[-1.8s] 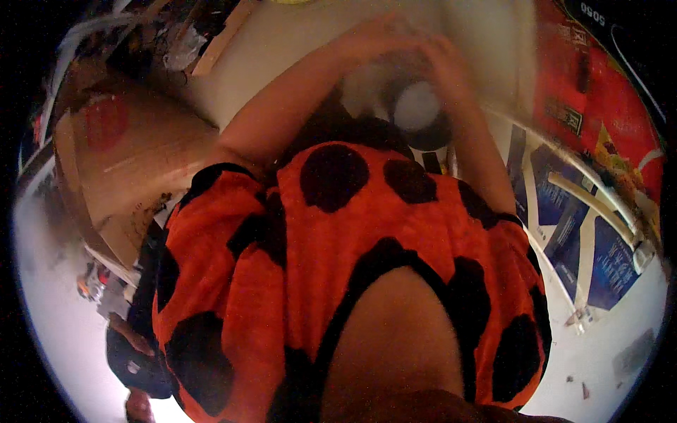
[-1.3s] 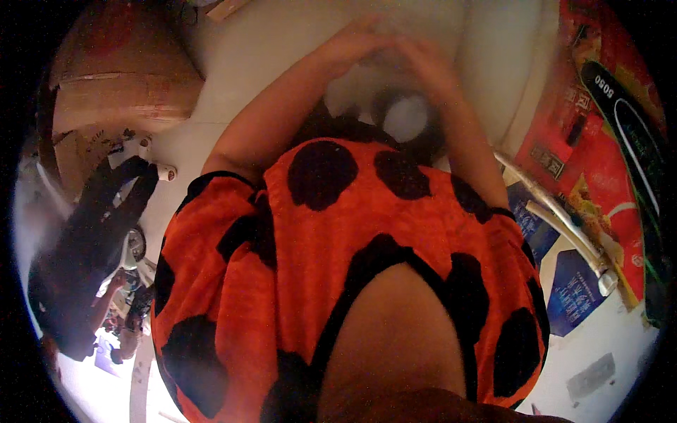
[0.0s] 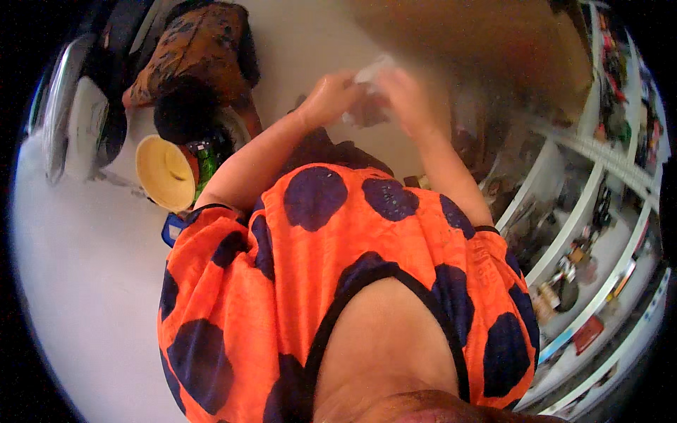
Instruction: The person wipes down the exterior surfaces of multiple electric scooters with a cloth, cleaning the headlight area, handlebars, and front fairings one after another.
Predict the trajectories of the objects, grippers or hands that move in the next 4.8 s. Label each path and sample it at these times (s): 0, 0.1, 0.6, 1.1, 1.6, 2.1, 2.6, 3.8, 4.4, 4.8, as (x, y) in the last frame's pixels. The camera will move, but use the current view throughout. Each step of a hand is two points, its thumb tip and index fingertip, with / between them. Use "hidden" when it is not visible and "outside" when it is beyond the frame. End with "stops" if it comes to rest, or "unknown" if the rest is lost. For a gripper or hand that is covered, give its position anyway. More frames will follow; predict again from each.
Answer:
grey-brown wiping cloth: (370, 93) (347, 64) outside hidden hidden hidden hidden hidden hidden hidden
left hand: (365, 91)/(366, 83) (341, 59)/(348, 57) outside unknown
right hand: (378, 73)/(374, 76) (343, 56)/(354, 52) outside unknown

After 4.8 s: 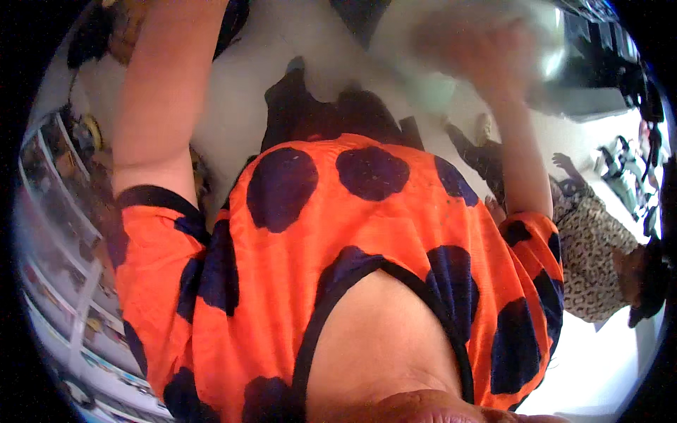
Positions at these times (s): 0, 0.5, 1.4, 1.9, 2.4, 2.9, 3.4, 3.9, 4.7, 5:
grey-brown wiping cloth: (455, 44) (429, 46) outside (515, 44) (507, 66) (543, 67) (506, 47) (494, 54) (476, 32) (467, 12)
small whitish knitted rag: hidden hidden (231, 77) (196, 47) hidden hidden hidden hidden hidden outside
right hand: (471, 46)/(480, 31) (425, 59)/(411, 39) (465, 28)/(461, 10) (526, 46)/(532, 38) (525, 56)/(529, 46) (545, 46)/(551, 40) (513, 52)/(517, 40) (514, 55)/(517, 48) (485, 41)/(491, 26) (503, 19)/(512, 15)

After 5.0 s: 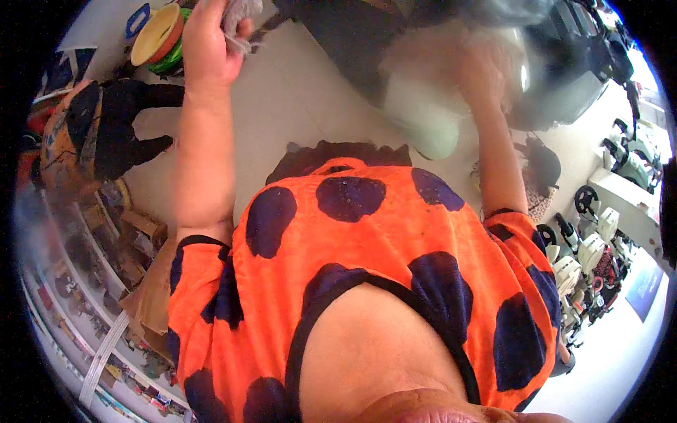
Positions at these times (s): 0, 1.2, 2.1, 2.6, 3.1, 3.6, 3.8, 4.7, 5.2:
grey-brown wiping cloth: (434, 58) (409, 103) (456, 162) (430, 148) (407, 136) (475, 6) outside (430, 145) (430, 100)
small whitish knitted rag: (241, 19) (211, 76) (504, 65) (518, 103) (485, 65) (467, 37) (465, 36) (460, 14) (454, 7)
left hand: outside (205, 72)/(209, 69) (501, 62)/(507, 53) (524, 109)/(523, 87) (492, 68)/(491, 52) (481, 37)/(471, 20) (483, 40)/(460, 14) (472, 20)/outside (461, 15)/outside
right hand: (462, 55)/(468, 48) (414, 110)/(409, 102) (454, 161)/(453, 157) (492, 130)/(491, 125) (411, 129)/(407, 128) (472, 3)/outside outside (424, 141)/(421, 144) (426, 110)/(426, 108)

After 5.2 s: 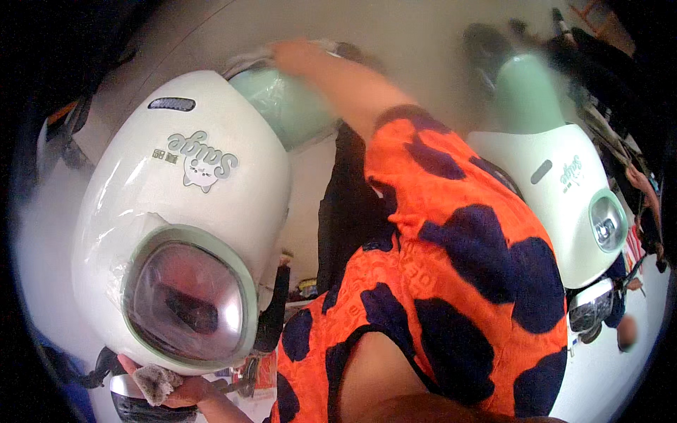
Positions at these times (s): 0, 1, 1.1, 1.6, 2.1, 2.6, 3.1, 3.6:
grey-brown wiping cloth: (259, 55) (348, 5) outside hidden hidden hidden hidden hidden
small whitish knitted rag: (157, 383) (150, 323) (150, 321) (149, 322) (140, 323) hidden hidden hidden
left hand: (147, 371)/(122, 356) (146, 336)/(128, 314) (147, 334)/(131, 313) (149, 335)/(135, 318) (143, 334)/(127, 328) unknown
right hand: (277, 66)/(275, 57) outside outside unknown

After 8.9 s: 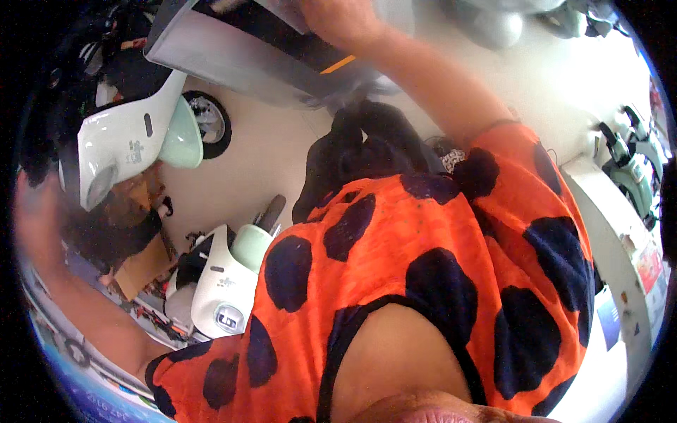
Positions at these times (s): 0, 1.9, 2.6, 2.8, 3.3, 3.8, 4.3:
grey-brown wiping cloth: hidden hidden outside outside outside (394, 3) (370, 13)
right hand: outside outside outside outside outside (359, 21)/(367, 2) (338, 12)/outside

